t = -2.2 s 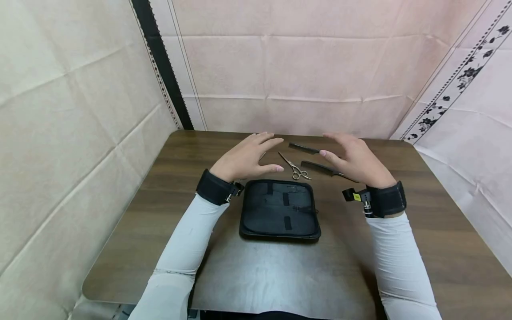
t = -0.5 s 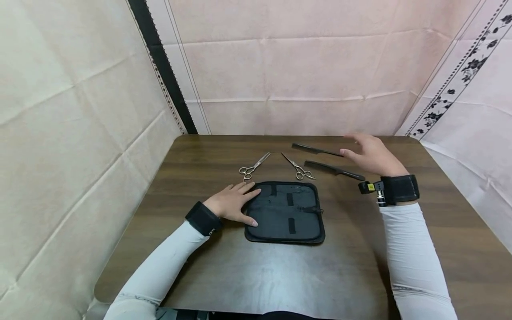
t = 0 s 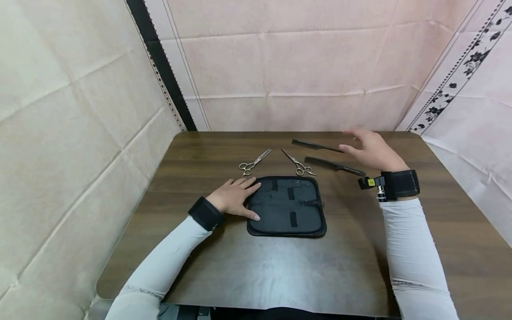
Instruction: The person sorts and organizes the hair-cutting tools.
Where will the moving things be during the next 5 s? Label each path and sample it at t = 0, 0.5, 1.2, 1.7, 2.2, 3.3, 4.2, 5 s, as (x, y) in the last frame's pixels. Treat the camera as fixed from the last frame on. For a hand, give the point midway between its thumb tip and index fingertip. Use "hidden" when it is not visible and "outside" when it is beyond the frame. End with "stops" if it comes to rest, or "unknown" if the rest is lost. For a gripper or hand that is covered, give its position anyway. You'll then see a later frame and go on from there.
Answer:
wide black handled comb: (334, 165) (334, 165) (334, 165) (334, 165) (334, 165) (334, 165) (343, 154) (346, 162)
right hand: (339, 139) (337, 140) (328, 145) (327, 144) (334, 143) (349, 171) (359, 159) (359, 157)

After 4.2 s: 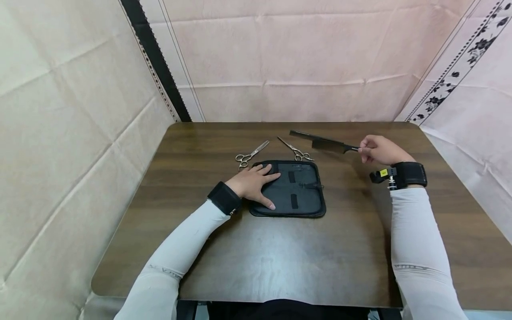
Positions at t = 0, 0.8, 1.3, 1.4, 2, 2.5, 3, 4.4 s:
wide black handled comb: (342, 147) (345, 155) (339, 169) (338, 172) (333, 177) (332, 181) (332, 187) (329, 198)
right hand: (359, 152) (359, 150) (349, 158) (347, 160) (346, 167) (348, 173) (351, 183) (347, 198)

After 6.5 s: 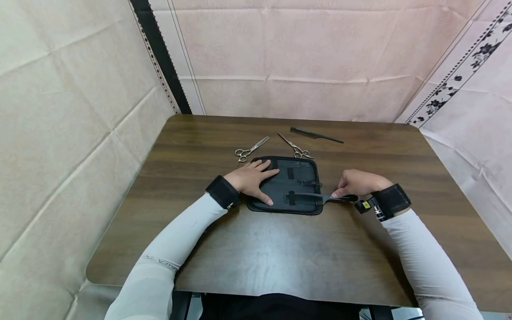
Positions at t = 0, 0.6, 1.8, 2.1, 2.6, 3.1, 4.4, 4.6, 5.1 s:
wide black handled comb: (322, 198) (321, 198) (318, 199) (317, 199) (315, 199) (314, 199) (311, 199) stops
right hand: (337, 198) (336, 198) (333, 198) (332, 198) (330, 199) (329, 199) (325, 198) stops

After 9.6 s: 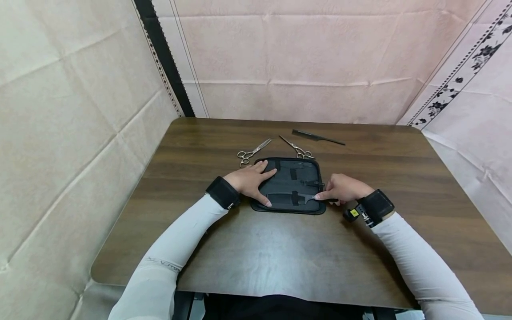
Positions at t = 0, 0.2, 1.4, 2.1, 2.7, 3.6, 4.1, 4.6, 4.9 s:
wide black handled comb: (303, 198) (303, 197) (297, 198) (297, 197) (293, 197) stops
right hand: (323, 201) (322, 201) (317, 199) (327, 200) (322, 198) (318, 196) (320, 190) (323, 191) (320, 196)

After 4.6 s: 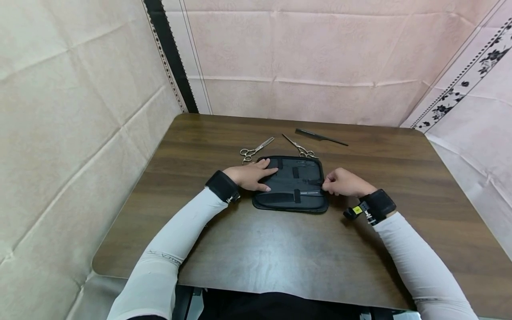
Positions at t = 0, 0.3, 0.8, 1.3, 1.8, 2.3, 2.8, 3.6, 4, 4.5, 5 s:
thin black tail comb: (322, 137) (322, 137) (322, 137) (322, 137) (320, 137) (322, 140) (338, 155) (337, 173) (336, 183) stops
right hand: (325, 190) (322, 196) (321, 192) (330, 162) (330, 136) (335, 147) (352, 164) (353, 175) (347, 183) (344, 186) (339, 184)

